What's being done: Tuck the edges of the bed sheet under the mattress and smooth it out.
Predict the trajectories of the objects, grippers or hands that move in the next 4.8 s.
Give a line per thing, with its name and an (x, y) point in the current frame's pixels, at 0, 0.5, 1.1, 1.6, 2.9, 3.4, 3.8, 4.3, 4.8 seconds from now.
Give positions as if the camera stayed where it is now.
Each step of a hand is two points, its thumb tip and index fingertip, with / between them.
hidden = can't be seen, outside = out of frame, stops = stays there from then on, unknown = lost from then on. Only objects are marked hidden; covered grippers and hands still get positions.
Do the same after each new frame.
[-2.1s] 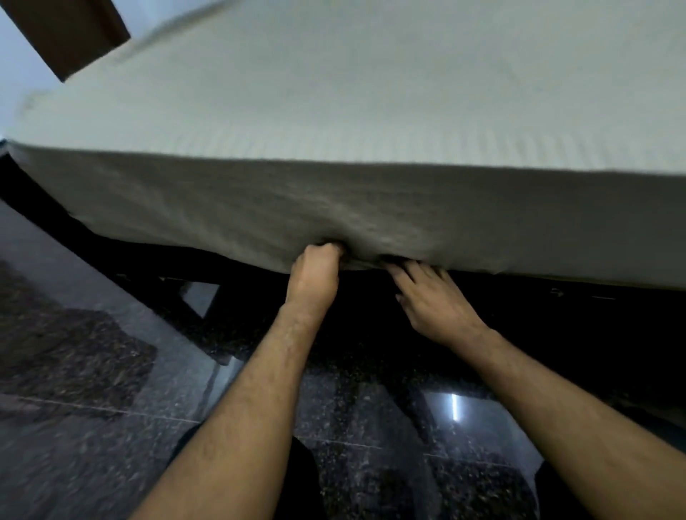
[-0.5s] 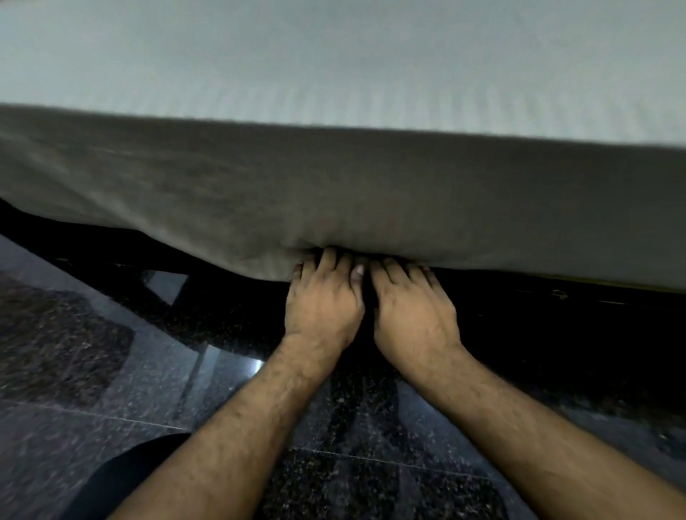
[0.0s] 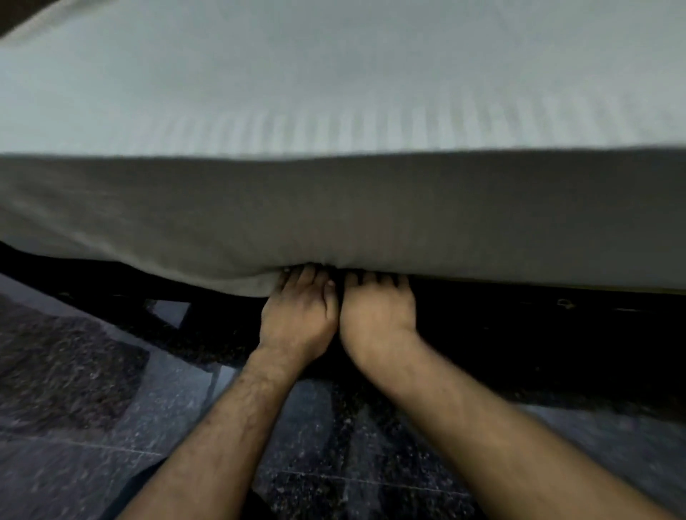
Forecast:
pale green striped bed sheet: (354, 139) (350, 153) (354, 141) (349, 128) (204, 149) (196, 142) (201, 150) (182, 159) (191, 151)
left hand: (326, 291)/(320, 296) (322, 288)/(313, 299) (323, 259)/(324, 256) (340, 283)/(344, 283) (182, 258)/(185, 267) (164, 282)/(160, 287) (158, 274)/(151, 273) (134, 266)/(137, 286) (197, 281)/(200, 265)
right hand: (357, 294)/(357, 274) (321, 296)/(336, 274) (333, 294)/(337, 280) (357, 284)/(348, 271) (228, 282)/(218, 261) (221, 300)/(203, 277) (223, 302)/(210, 268) (205, 292)/(211, 272) (218, 305)/(215, 273)

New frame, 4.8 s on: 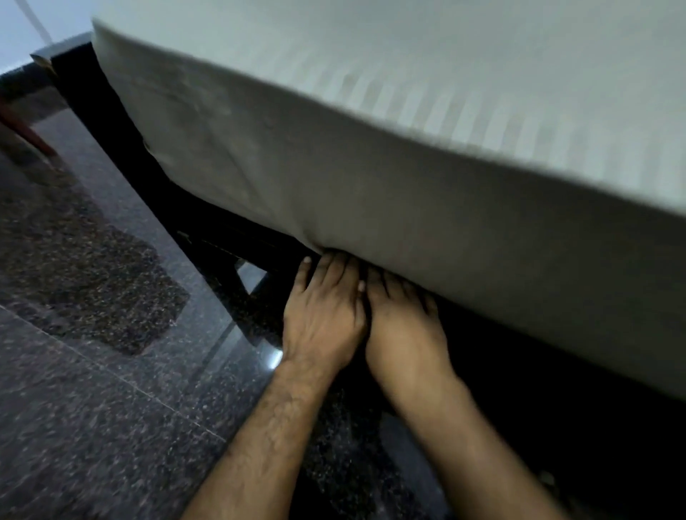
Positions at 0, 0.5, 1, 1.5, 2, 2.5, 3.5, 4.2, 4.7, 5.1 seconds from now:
pale green striped bed sheet: (423, 139) (441, 128) (446, 118) (374, 49) (345, 51) (346, 57) (327, 48) (312, 42) (309, 56) (285, 48)
left hand: (358, 285)/(356, 264) (351, 267)/(351, 280) (223, 263)/(225, 233) (171, 227)/(186, 228) (222, 180)/(208, 206) (185, 182)/(196, 197) (168, 168)/(174, 177) (143, 175)/(151, 186) (141, 173)/(147, 186) (181, 204)/(188, 192)
right hand: (374, 322)/(373, 280) (384, 288)/(380, 276) (268, 258)/(284, 263) (177, 214)/(209, 201) (216, 220)/(229, 235) (226, 209)/(210, 209) (178, 226)/(164, 225) (188, 200)/(180, 211) (210, 238)/(197, 198) (198, 239)/(195, 225)

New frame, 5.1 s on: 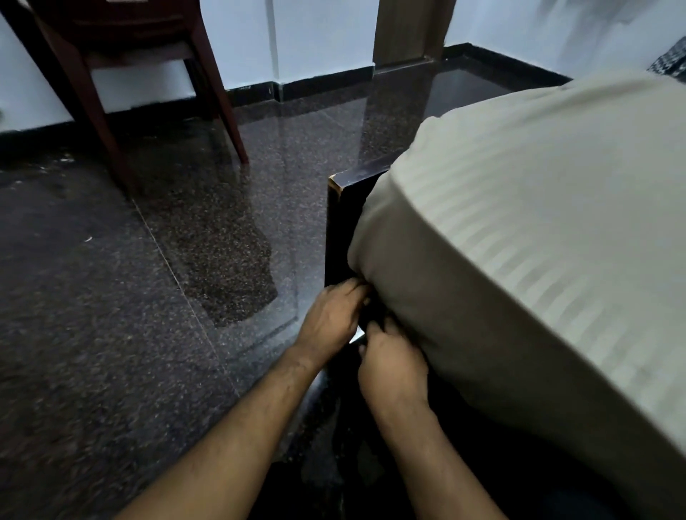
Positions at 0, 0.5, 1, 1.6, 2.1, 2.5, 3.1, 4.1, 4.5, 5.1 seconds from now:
pale green striped bed sheet: (541, 247) (564, 261) (565, 262) (564, 262) (574, 263) (588, 266) (563, 258) (521, 243) (540, 241) (682, 265)
left hand: (365, 301)/(372, 291) (386, 293)/(375, 289) (348, 292)/(348, 291) (373, 314)/(386, 303) (372, 308)/(369, 313) (371, 298)/(367, 305) (357, 271)/(353, 282) (347, 258)/(340, 273) (360, 253)/(371, 255) (354, 200)/(379, 221)
right hand: (371, 345)/(369, 324) (378, 387)/(406, 327) (372, 373)/(400, 322) (374, 349)/(398, 312) (376, 336)/(394, 303) (385, 329)/(380, 320) (368, 319)/(371, 279) (361, 274)/(361, 268) (347, 292)/(362, 268) (393, 290)/(396, 241)

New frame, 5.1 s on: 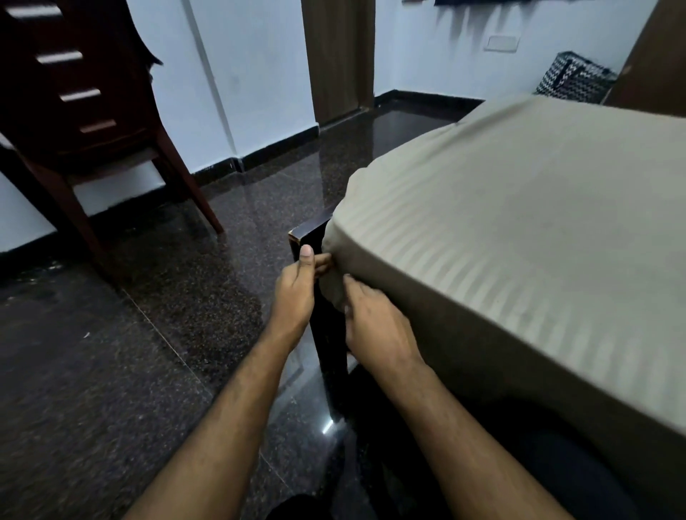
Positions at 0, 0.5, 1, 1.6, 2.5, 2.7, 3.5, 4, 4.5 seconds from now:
pale green striped bed sheet: (520, 241) (619, 245) (597, 223) (580, 197) (511, 168) (508, 182) (496, 168) (474, 160) (458, 143)
left hand: (307, 247)/(332, 257) (393, 223)/(379, 209) (395, 205)/(360, 191) (413, 224)/(359, 191) (383, 179)/(373, 172) (418, 185)/(443, 163) (412, 181)/(447, 163) (410, 188)/(449, 169) (355, 167)/(385, 168)
right hand: (353, 308)/(347, 270) (440, 234)/(447, 227) (447, 238)/(459, 219) (445, 251)/(459, 223) (407, 235)/(454, 199) (407, 235)/(459, 195) (421, 206)/(474, 184) (342, 190)/(364, 193) (348, 179)/(349, 179)

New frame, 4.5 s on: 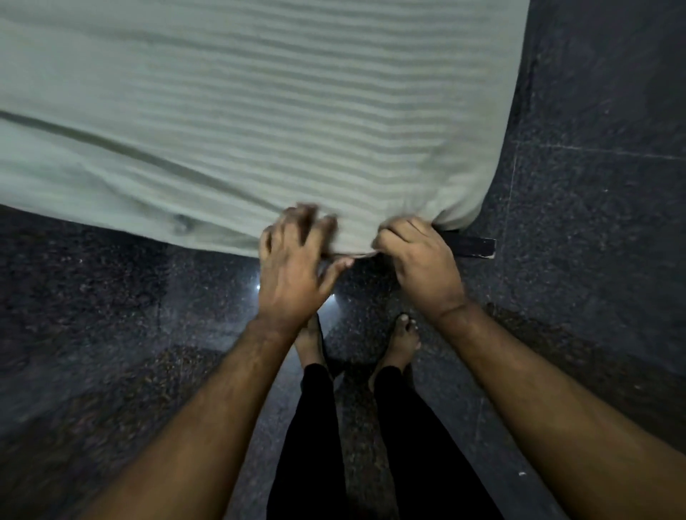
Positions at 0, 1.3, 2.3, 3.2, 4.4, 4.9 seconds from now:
pale green striped bed sheet: (273, 113) (280, 129) (280, 123) (277, 103) (284, 75) (281, 73)
left hand: (347, 256)/(329, 215) (341, 240)/(350, 224) (324, 242)/(319, 212) (360, 226)/(346, 221) unknown
right hand: (379, 248)/(378, 246) (385, 252)/(372, 240) (366, 255)/(365, 228) (384, 252)/(386, 223) (345, 189)/(365, 217) unknown

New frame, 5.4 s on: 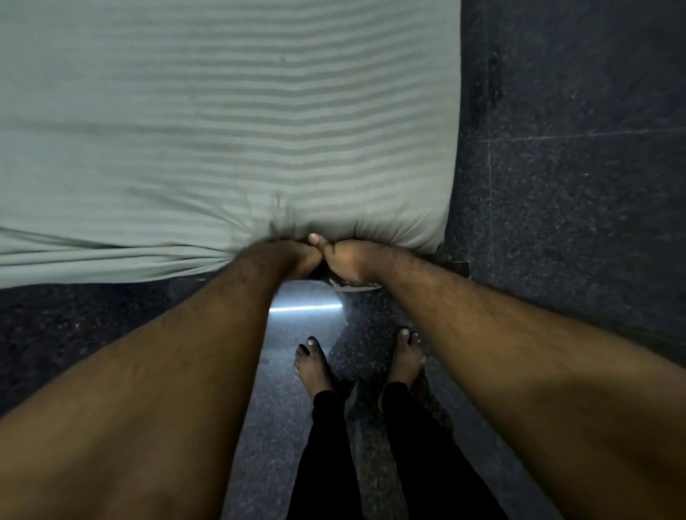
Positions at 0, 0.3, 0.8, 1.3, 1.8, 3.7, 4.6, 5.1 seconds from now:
pale green striped bed sheet: (230, 129) (224, 142) (227, 135) (197, 151) (138, 178) (114, 153) (141, 175) hidden
left hand: (325, 236)/(303, 265) (320, 250)/(300, 279) (302, 242)/(291, 227) (273, 237)/(258, 233) (130, 267)/(119, 264) (137, 257)/(146, 256) (131, 291)/(139, 273) unknown
right hand: (312, 232)/(330, 263) (368, 287)/(346, 269) (375, 251)/(390, 237) (377, 246)/(393, 241) (201, 273)/(186, 266) (159, 298)/(178, 277) (276, 321)/(267, 303) unknown

